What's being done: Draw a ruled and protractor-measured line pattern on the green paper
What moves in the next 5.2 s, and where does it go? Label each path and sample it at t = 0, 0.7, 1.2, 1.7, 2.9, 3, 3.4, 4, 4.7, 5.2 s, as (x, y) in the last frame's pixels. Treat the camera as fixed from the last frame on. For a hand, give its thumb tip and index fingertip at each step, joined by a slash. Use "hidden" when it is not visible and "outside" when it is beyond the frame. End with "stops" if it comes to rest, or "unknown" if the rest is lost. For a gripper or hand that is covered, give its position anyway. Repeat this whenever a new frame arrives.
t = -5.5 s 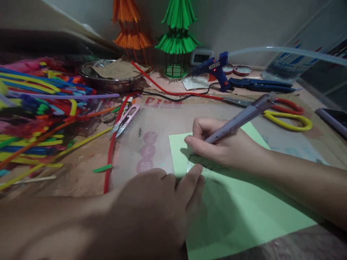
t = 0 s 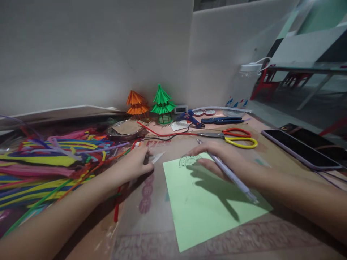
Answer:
purple pen: hidden (209, 165) (212, 163) (206, 165) (212, 164) (216, 167) (222, 200) (222, 201) (222, 202) (220, 200)
clear triangular ruler: (155, 157) (193, 177) (186, 186) (173, 168) (188, 191) (187, 190) (187, 187) (190, 195) (190, 191) (189, 190)
left hand: (156, 162)/(152, 157) (188, 190)/(193, 181) (170, 191)/(178, 189) (162, 174)/(159, 173) (162, 196)/(179, 194) (163, 196)/(179, 194) (161, 196)/(182, 191) (174, 202)/(184, 198) (177, 197)/(183, 193) (178, 199)/(184, 195)

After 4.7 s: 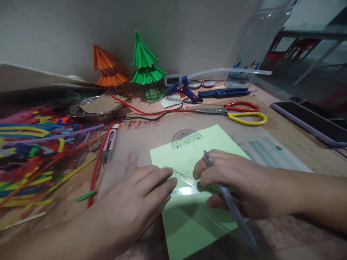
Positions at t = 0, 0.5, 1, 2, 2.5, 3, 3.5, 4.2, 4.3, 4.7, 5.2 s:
left hand: (166, 196)/(176, 185) (168, 198)/(177, 188) (167, 197)/(176, 187) (168, 196)/(177, 186) (167, 193)/(176, 185) (163, 185)/(180, 170) (165, 181)/(174, 182) (165, 183)/(174, 178) (165, 183)/(174, 179) (164, 186)/(174, 185) (164, 187)/(174, 186)
right hand: (206, 203)/(203, 193) (206, 194)/(202, 193) (206, 191)/(202, 194) (206, 189)/(200, 193) (210, 186)/(203, 195) (209, 185)/(203, 196) (216, 187)/(210, 198) (214, 187)/(209, 199) (215, 188)/(209, 200) (213, 190)/(210, 199) (215, 186)/(207, 198)

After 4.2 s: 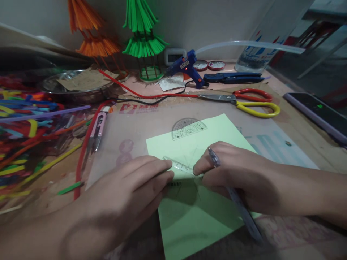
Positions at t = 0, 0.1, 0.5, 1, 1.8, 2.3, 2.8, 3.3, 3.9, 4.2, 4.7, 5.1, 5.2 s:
left hand: (163, 178)/(174, 172) (163, 178)/(173, 172) (162, 181)/(173, 179) (162, 182)/(173, 180) (160, 180)/(173, 177) stops
right hand: (217, 182)/(211, 195) (217, 183)/(211, 196) (215, 185)/(212, 196) (218, 182)/(210, 195) (218, 183)/(207, 196) (217, 183)/(206, 195) (218, 182)/(203, 193) (218, 182)/(204, 194) (218, 183)/(205, 195) (219, 180)/(204, 193) stops

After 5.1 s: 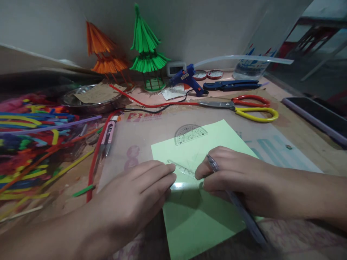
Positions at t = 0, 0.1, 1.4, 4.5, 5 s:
left hand: (166, 184)/(177, 179) (166, 184)/(177, 179) (165, 189)/(178, 179) (179, 191)/(191, 182) (179, 192)/(193, 184)

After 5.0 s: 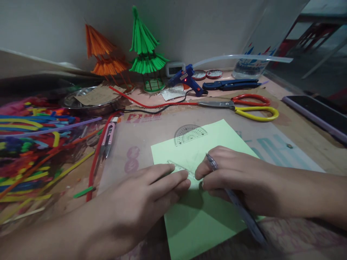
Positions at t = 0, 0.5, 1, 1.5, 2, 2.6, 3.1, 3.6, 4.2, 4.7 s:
purple pen: (234, 199) (232, 197) (233, 200) (233, 199) (232, 198) (232, 195) (272, 165) (211, 126) (201, 132) (201, 133)
clear triangular ruler: (185, 177) (185, 177) (185, 177) (185, 176) (185, 174) (185, 176) (186, 173) (192, 180) (193, 181) (193, 184)
left hand: (179, 193)/(193, 184) (181, 196)/(194, 186) (178, 198)/(191, 183) (181, 192)/(190, 179) (171, 205)/(187, 184) (188, 204)/(191, 181) (185, 210)/(192, 183) (186, 211)/(190, 186) (183, 212)/(192, 184) (189, 217)/(193, 185)
right hand: (219, 181)/(207, 196) (221, 181)/(207, 196) (222, 179)/(206, 195) (219, 181)/(207, 196) (221, 185)/(206, 198) (211, 199)/(207, 194) (194, 176)/(188, 171) (173, 143)/(181, 142) (167, 148)/(181, 152) (165, 151)/(178, 154)

